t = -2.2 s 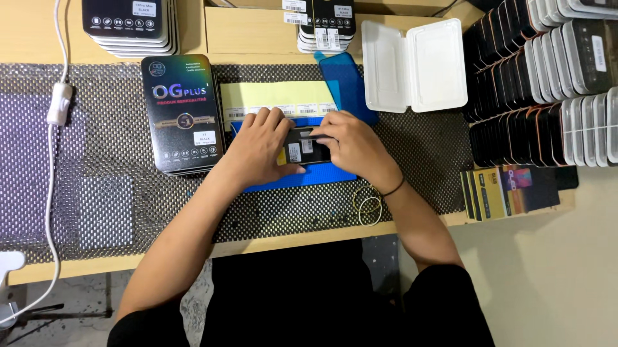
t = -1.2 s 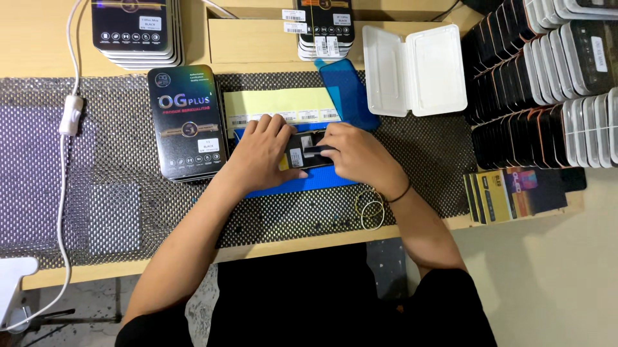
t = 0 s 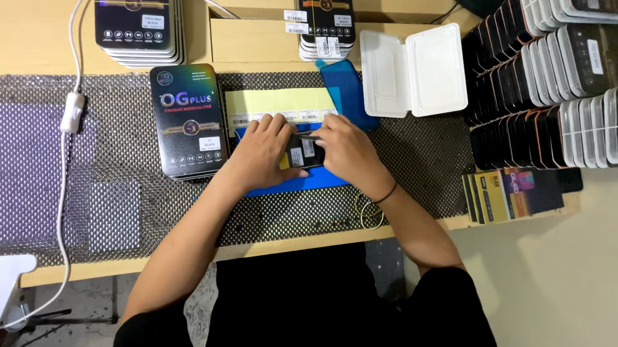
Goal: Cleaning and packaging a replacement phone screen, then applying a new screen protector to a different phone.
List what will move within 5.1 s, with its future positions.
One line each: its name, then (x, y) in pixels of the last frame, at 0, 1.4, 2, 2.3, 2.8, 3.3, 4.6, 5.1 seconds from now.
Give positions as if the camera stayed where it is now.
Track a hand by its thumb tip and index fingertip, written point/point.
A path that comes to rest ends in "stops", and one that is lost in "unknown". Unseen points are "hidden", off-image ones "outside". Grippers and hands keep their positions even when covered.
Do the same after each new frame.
small black squeegee with grey edge: (311, 136) (313, 135) (318, 136) (311, 136) (318, 135) (322, 134) (323, 138) (331, 149)
right hand: (316, 140)/(315, 141) (318, 143)/(319, 139) (321, 143)/(324, 143) (316, 144)/(318, 144) (321, 142)/(327, 145) (327, 142)/(329, 143) (328, 145)/(329, 141) (334, 152)/(335, 148)

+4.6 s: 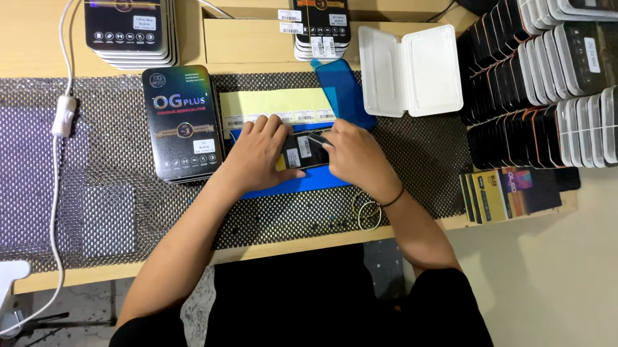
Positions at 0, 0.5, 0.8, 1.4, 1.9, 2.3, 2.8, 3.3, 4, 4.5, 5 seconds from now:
small black squeegee with grey edge: (320, 140) (327, 151) (332, 139) (305, 146) (300, 143) (300, 150) (299, 151) (301, 157) (299, 158) (304, 157) (312, 156)
left hand: (300, 178)/(288, 135) (301, 178)/(288, 135) (304, 177)/(293, 133) (294, 189)/(280, 135) stops
right hand: (324, 147)/(325, 143) (331, 154)/(332, 150) (334, 144)/(330, 135) (308, 151)/(297, 136) (303, 147)/(294, 129) (305, 150)/(295, 134) (303, 153)/(291, 138) (308, 155)/(296, 144) (304, 156)/(295, 148) (309, 154)/(302, 148) (315, 152)/(308, 147)

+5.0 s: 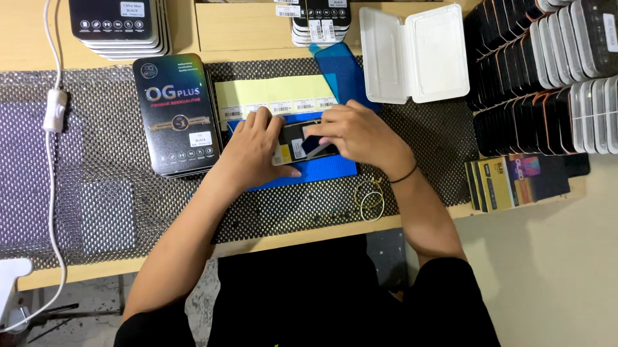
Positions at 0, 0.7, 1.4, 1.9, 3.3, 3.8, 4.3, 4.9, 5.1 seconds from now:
small black squeegee with grey edge: (313, 146) (310, 144) (325, 143) (315, 149) (290, 132) (291, 130) (290, 129) (290, 135) (288, 125)
right hand: (316, 141)/(308, 136) (314, 138)/(308, 136) (326, 139)/(318, 136) (308, 147)/(306, 144) (300, 137)/(299, 138) (302, 135)/(300, 135) (302, 132)/(300, 133) (301, 133)/(300, 136) (303, 129)/(298, 132)

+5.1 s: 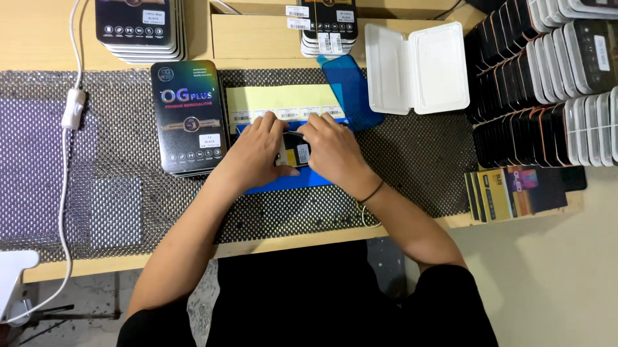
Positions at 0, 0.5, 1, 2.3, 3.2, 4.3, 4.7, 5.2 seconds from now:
small black squeegee with grey edge: (295, 130) (295, 133) (307, 142) (309, 133) (316, 141) stops
right hand: (309, 134)/(304, 138) (312, 138)/(310, 142) (315, 142)/(317, 145) (319, 139)/(322, 141) (323, 144)/(330, 148) (327, 146)/(330, 152) (327, 148)/(330, 152) (324, 143)/(328, 149)

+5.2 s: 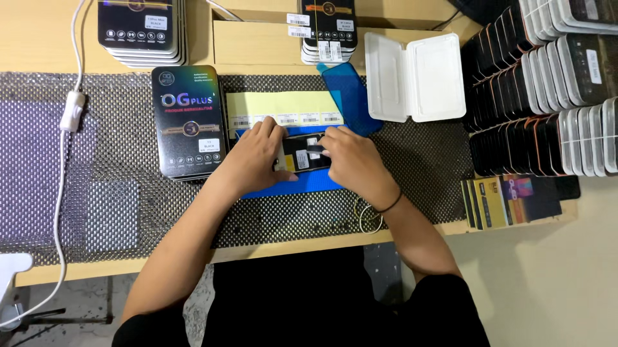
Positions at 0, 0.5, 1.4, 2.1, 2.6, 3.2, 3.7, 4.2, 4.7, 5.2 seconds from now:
small black squeegee with grey edge: (316, 148) (308, 134) (306, 136) (304, 134) (300, 134) (299, 133) (297, 135) (295, 136) (296, 137) (306, 136)
right hand: (323, 149)/(327, 154) (320, 141)/(319, 138) (323, 140)/(316, 141) (326, 140)/(313, 140) (331, 142)/(314, 143) (331, 144)/(309, 140) (330, 143)/(309, 143) (327, 143)/(306, 143) (323, 145)/(306, 145) (327, 141)/(318, 142)

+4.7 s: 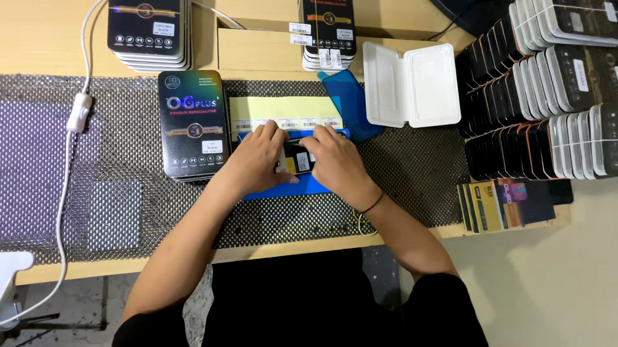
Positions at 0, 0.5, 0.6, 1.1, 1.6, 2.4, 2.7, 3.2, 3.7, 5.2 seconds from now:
black phone screen with white labels: (302, 156) (302, 157) (302, 156) (302, 156) (305, 154) (310, 151) (313, 146) (306, 104) (298, 118) (299, 122)
small black squeegee with grey edge: (296, 140) (306, 138) (311, 140) (328, 138) (364, 156) (379, 155) stops
left hand: (293, 183)/(283, 142) (294, 183)/(283, 142) (293, 183)/(283, 143) (296, 180)/(283, 139) (298, 177)/(283, 140) (298, 172)/(294, 133) (300, 159)/(295, 126) (298, 137)/(294, 118) (304, 142)/(294, 114) (293, 137)/(292, 119)
right hand: (322, 148)/(307, 148) (327, 144)/(318, 145) (330, 147)/(320, 149) (332, 138)/(319, 122) (354, 153)/(360, 153) (331, 148)/(338, 130) (337, 141)/(337, 133) (329, 124)/(327, 120) (309, 140)/(303, 133) (310, 138)/(298, 131)

